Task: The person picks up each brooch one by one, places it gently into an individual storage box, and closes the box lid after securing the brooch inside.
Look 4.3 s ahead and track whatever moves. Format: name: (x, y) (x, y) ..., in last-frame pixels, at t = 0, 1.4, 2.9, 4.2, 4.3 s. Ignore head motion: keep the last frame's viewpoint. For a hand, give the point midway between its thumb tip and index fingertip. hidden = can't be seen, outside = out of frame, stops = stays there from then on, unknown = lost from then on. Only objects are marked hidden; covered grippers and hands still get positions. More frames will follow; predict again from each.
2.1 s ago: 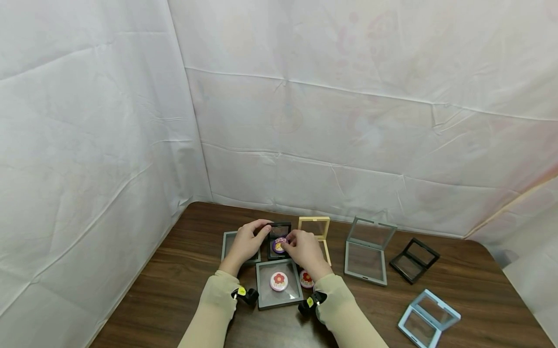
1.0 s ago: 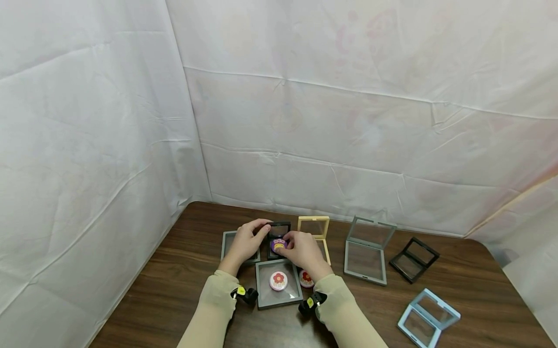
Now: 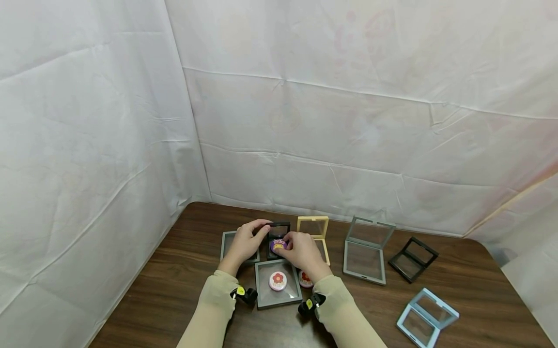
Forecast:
left hand: (270, 226) (272, 238) (275, 247) stops
right hand: (277, 247) (288, 239) (289, 252) stops

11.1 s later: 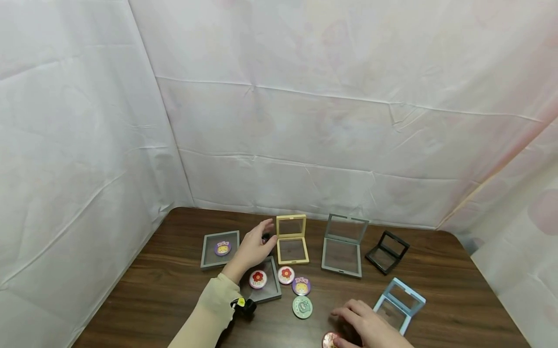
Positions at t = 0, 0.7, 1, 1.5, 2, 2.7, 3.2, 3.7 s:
red paw-print brooch: (333, 343) (333, 341) (333, 340) (330, 331) (316, 287) (311, 260) (304, 252) (308, 249)
right hand: (331, 331) (331, 343) (329, 345) (329, 333) (314, 288) (308, 260) (301, 250) (305, 244)

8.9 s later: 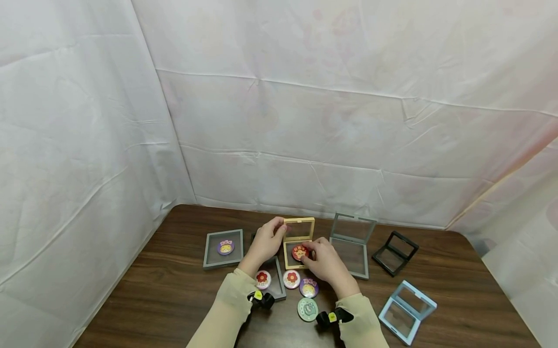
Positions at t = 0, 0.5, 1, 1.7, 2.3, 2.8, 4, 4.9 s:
yellow storage box: (300, 243) (300, 243) (301, 243) (302, 245) (303, 246) (303, 249) stops
left hand: (286, 227) (287, 228) (287, 228) (288, 228) (291, 230) (293, 235) (295, 241) (297, 248)
right hand: (301, 254) (300, 253) (307, 250) (315, 242) (315, 234) (316, 234) (315, 242) (315, 249)

